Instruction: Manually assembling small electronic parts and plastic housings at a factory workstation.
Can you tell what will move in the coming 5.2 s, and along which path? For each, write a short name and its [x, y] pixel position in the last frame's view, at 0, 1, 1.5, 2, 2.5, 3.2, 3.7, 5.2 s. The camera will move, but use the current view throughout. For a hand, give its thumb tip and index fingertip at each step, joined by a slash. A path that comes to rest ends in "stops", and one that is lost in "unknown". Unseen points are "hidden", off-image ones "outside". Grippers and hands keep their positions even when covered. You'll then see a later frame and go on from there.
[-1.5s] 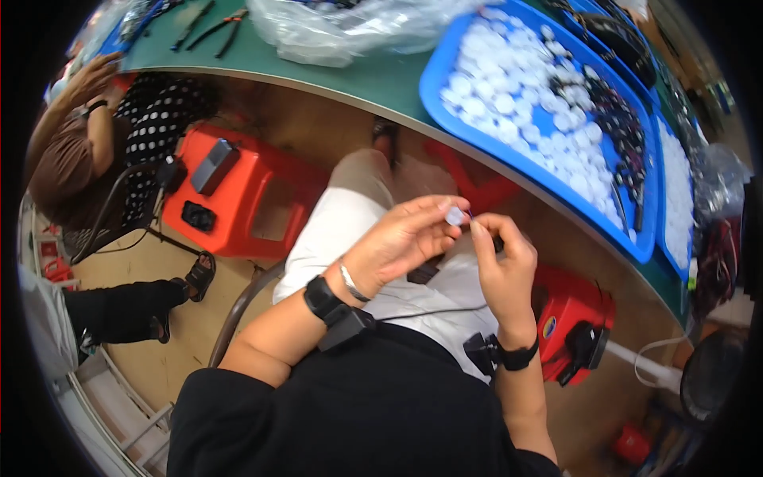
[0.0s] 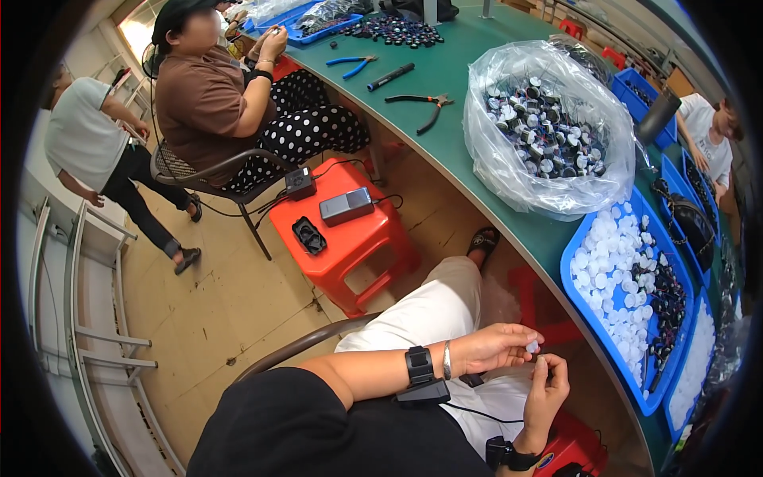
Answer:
black and orange cutting pliers: [429, 106] [429, 106] [429, 105] [526, 84] [648, 430] [667, 430] [676, 387] hidden
left hand: [533, 334]/[540, 340] [527, 296]/[532, 301] [430, 125]/[411, 126] [461, 133]/[454, 185] [617, 419]/[606, 424] [602, 423]/[592, 435] [591, 399]/[581, 415] [538, 346]/[543, 354]
right hand: [541, 360]/[539, 363] [549, 366]/[548, 368] [542, 369]/[543, 371] [567, 380]/[574, 372] [624, 437]/[624, 415] [656, 436]/[655, 437] [675, 388]/[672, 383] [556, 371]/[555, 369]

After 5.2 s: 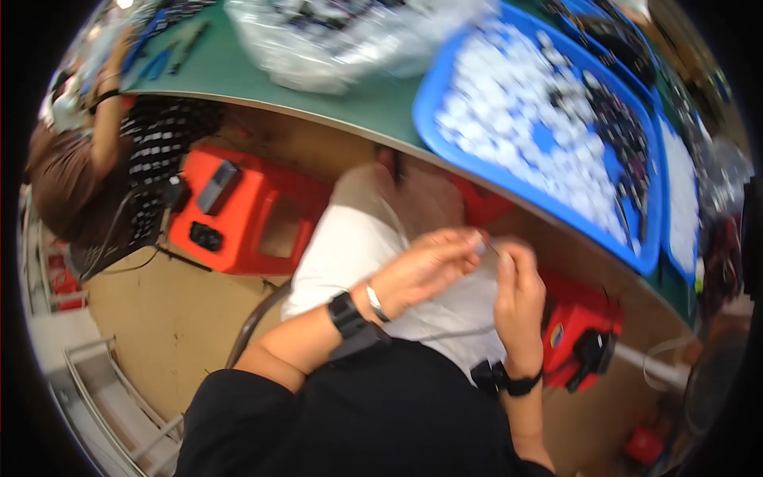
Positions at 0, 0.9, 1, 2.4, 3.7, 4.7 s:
small black wired component: hidden [531, 289] [528, 286] [515, 287] hidden [505, 281]
right hand: [505, 257]/[504, 254] [517, 272]/[517, 274] [512, 268]/[513, 269] [497, 271]/[496, 271] stops

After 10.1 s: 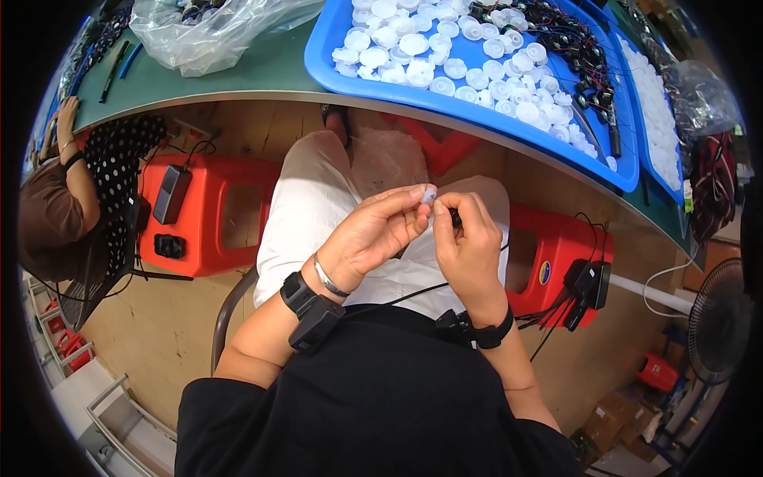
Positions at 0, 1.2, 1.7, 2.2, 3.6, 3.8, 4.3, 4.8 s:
round white plastic cap: [428, 196] [434, 202] [429, 205] [444, 204] [454, 203] [455, 203] [454, 205] [449, 190]
small black wired component: [455, 218] [454, 213] [443, 208] [450, 204] [444, 202] [445, 203] [445, 205] [444, 196]
left hand: [414, 189]/[431, 190] [426, 199]/[435, 194] [433, 211]/[430, 190] [435, 204]/[436, 189] [443, 211]/[445, 196] [444, 211]/[446, 198] [446, 214]/[448, 202] [429, 185]/[452, 193]
right hand: [439, 209]/[445, 208] [438, 211]/[441, 207] [440, 213]/[444, 201] [453, 197]/[460, 196] [461, 192]/[454, 197] [460, 192]/[454, 199] [460, 196]/[455, 200] [435, 205]/[448, 179]

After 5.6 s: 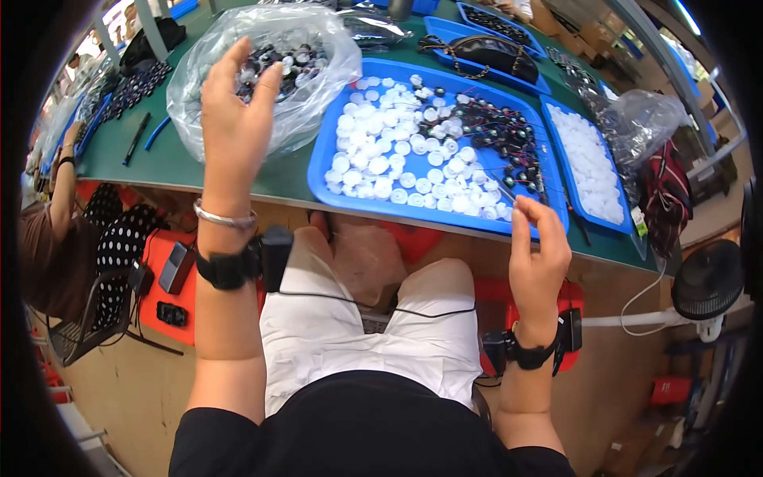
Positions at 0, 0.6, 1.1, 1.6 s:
small black wired component: hidden hidden [508, 237] [411, 287]
left hand: [271, 63]/[257, 47] [415, 186]/[413, 178] [414, 160]/[412, 158] [399, 285]/[410, 271]
right hand: [517, 215]/[523, 204] [514, 179]/[521, 177] [508, 239]/[514, 221] [416, 279]/[410, 282]

